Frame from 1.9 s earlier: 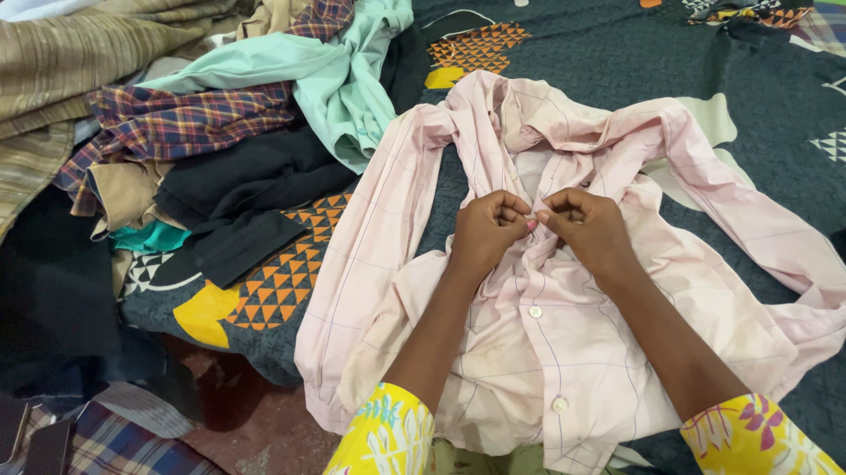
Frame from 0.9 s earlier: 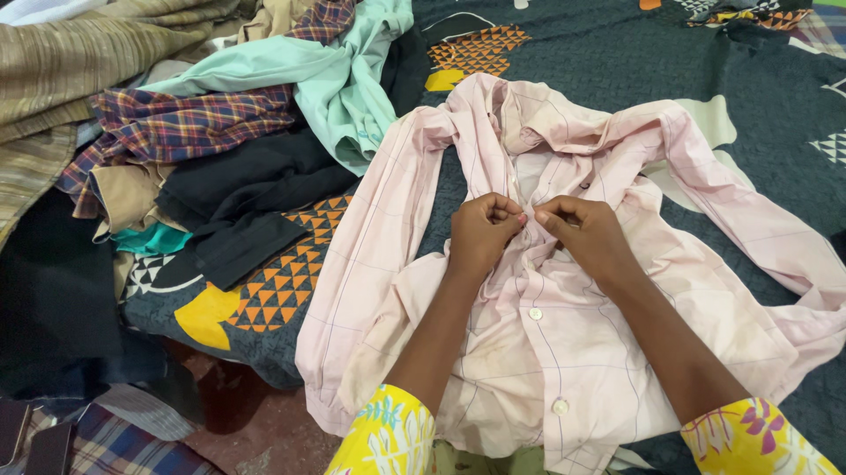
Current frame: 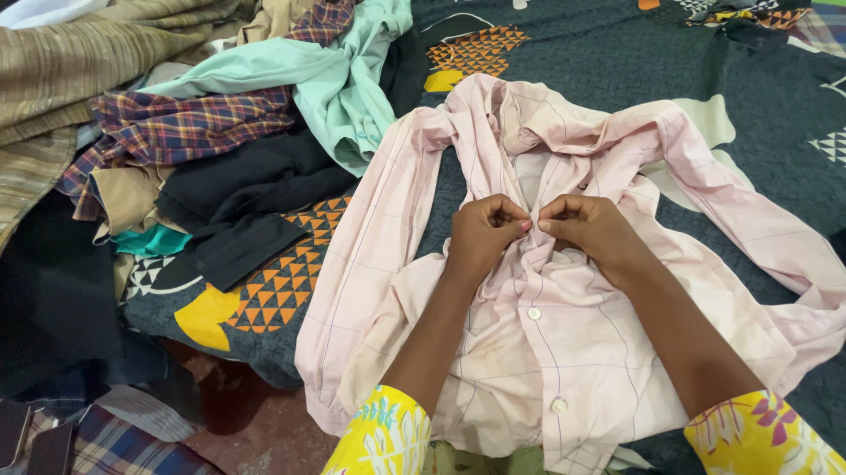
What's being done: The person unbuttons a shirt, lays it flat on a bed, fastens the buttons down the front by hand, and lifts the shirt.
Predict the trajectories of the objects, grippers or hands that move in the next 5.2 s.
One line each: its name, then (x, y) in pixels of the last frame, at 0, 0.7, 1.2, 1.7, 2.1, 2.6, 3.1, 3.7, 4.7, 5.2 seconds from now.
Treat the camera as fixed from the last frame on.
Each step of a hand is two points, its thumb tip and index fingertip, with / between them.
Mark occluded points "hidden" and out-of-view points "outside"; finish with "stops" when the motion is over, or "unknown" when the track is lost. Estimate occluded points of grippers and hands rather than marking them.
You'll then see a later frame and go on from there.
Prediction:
light pink checked button-up shirt: (541, 268) (539, 270) (538, 270) (537, 269) (536, 269) (539, 269) (537, 277) (541, 289) stops
left hand: (527, 225)/(524, 222) (524, 219)/(521, 220) (517, 221)/(513, 208) (519, 224)/(508, 203) (528, 219)/(512, 201) (529, 222)/(513, 201) (530, 231)/(527, 224) (520, 192)/(518, 190) (510, 221)/(506, 192) (502, 209)/(500, 189)
right hand: (545, 226)/(541, 223) (529, 230)/(534, 224) (529, 228)/(535, 226) (532, 228)/(533, 228) (537, 213)/(534, 215) (541, 218)/(536, 219) (538, 234)/(535, 236) (563, 200)/(560, 196) (539, 192)/(549, 201) (546, 199)/(546, 201)

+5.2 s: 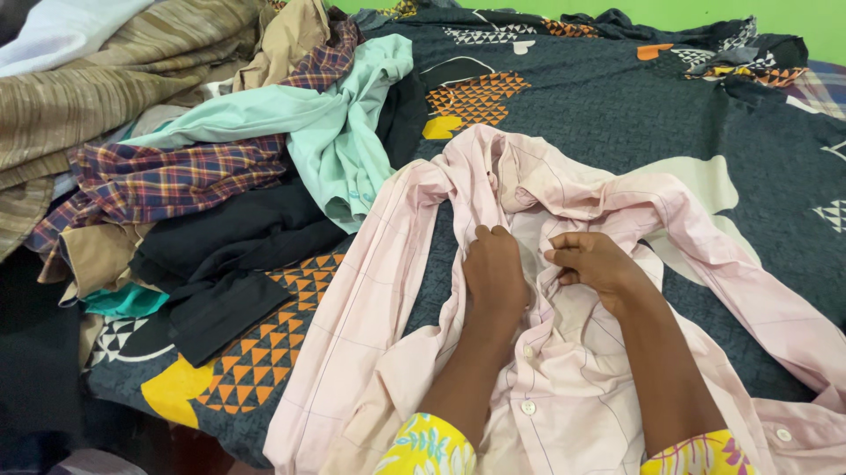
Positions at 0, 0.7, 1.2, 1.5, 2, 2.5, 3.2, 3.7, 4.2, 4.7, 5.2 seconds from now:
left hand: (502, 262)/(501, 243) (521, 246)/(518, 243) (515, 241)/(516, 243) (515, 238)/(514, 240) (522, 239)/(519, 238) (520, 231)/(517, 233) (513, 235)/(511, 233) (515, 242)/(508, 219) (519, 240)/(512, 240) stops
right hand: (547, 254)/(547, 256) (535, 247)/(539, 237) (531, 251)/(536, 241) (546, 245)/(532, 236) (537, 243)/(531, 242) (529, 242)/(529, 244) (521, 244)/(525, 239) (526, 246)/(527, 249) (528, 243)/(529, 243) (526, 246)/(532, 245) (524, 246)/(525, 239)

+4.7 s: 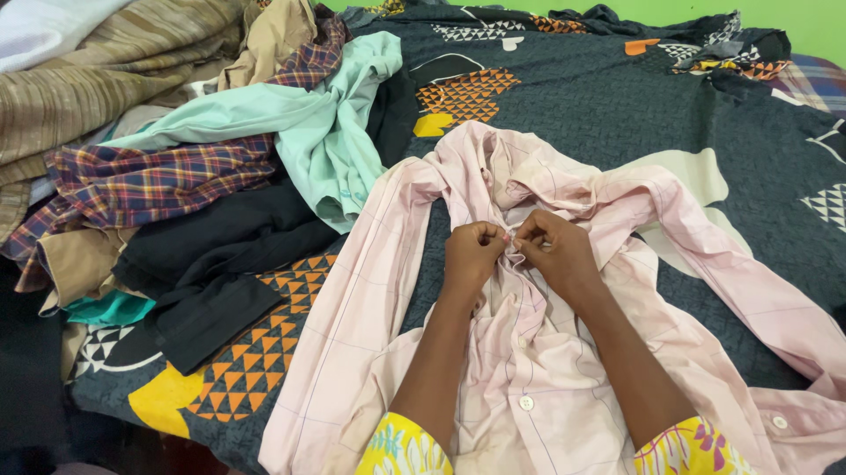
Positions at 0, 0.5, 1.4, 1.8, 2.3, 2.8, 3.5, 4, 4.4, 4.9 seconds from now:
light pink checked button-up shirt: (533, 343) (532, 343) (529, 342) (531, 341) (530, 342) (530, 344) (522, 333) (518, 355) (519, 353) (522, 320)
left hand: (507, 237)/(505, 240) (504, 239)/(504, 237) (503, 237)/(504, 236) (507, 235)/(506, 237) (504, 236)/(504, 234) (513, 239)/(510, 240) (496, 244)/(458, 218) (454, 293)/(435, 253) (452, 316)/(430, 267) (494, 216)/(495, 205)
right hand: (515, 243)/(521, 242) (513, 243)/(514, 236) (516, 235)/(518, 233) (514, 240)/(517, 236) (514, 240)/(519, 234) (528, 235)/(525, 231) (518, 257)/(528, 221) (529, 316)/(548, 275) (539, 319)/(547, 296) (521, 223)/(531, 192)

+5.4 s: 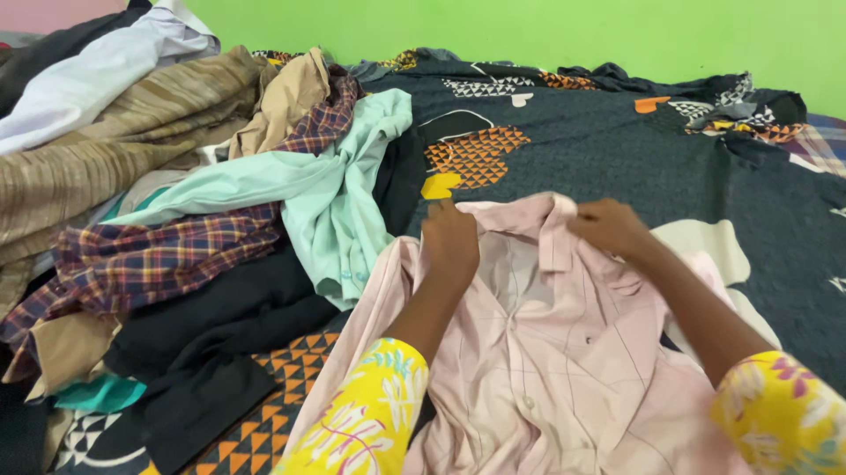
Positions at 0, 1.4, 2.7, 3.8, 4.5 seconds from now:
light pink checked button-up shirt: (539, 389) (534, 369) (549, 367) stops
left hand: (458, 229)/(456, 224) (501, 238)/(493, 230) (527, 268)/(522, 263) stops
right hand: (570, 222)/(573, 219) (529, 246)/(539, 248) (545, 272)/(542, 275) (538, 273)/(543, 271) (545, 278)/(542, 273)

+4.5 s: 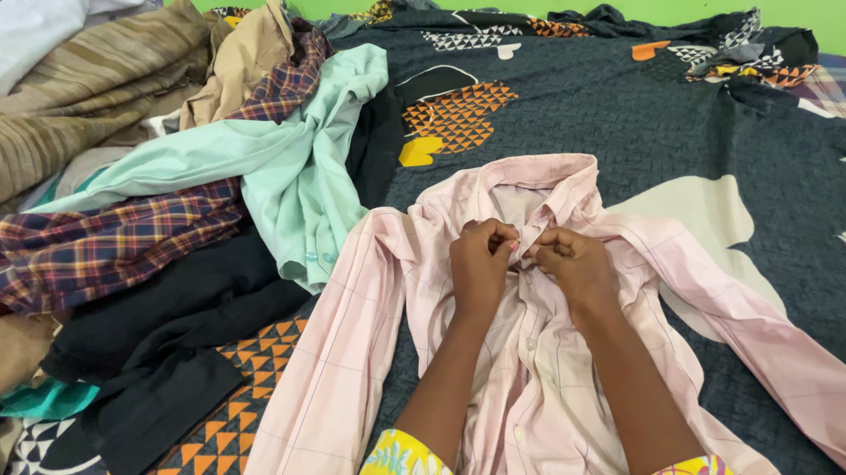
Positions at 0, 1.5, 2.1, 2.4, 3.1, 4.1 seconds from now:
left hand: (516, 242)/(512, 236) (515, 248)/(512, 228) (514, 245)/(505, 229) (509, 244)/(505, 230) (513, 244)/(508, 226) (515, 303)/(518, 285)
right hand: (535, 251)/(532, 246) (526, 249)/(526, 245) (528, 255)/(528, 244) (522, 259)/(523, 243) (529, 245)/(524, 247) (566, 248)/(556, 243)

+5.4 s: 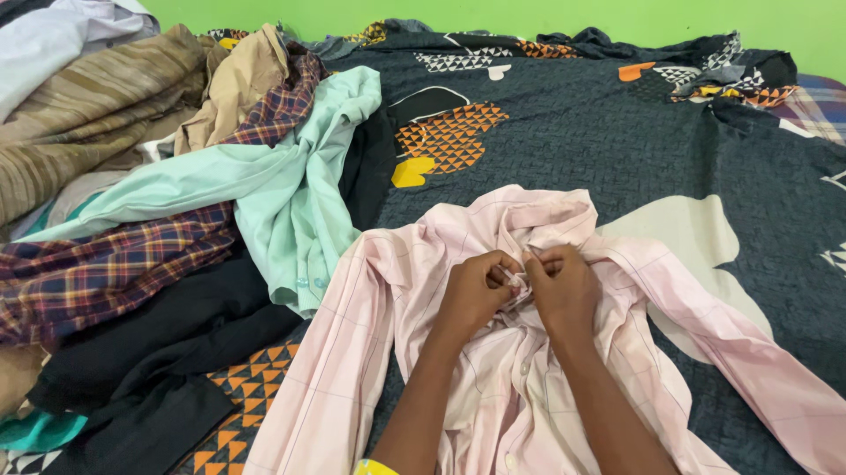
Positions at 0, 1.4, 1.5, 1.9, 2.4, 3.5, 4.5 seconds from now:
left hand: (517, 289)/(514, 272) (507, 261)/(495, 263) (505, 261)/(495, 263) (500, 258)/(498, 260) (506, 261)/(505, 264) (508, 257)/(507, 259) (510, 254)/(509, 259)
right hand: (525, 256)/(549, 258) (523, 266)/(523, 264) (522, 266)/(524, 266) (521, 268)/(527, 269) (518, 266)/(532, 259) (516, 267)/(522, 265) (519, 264)/(521, 265)

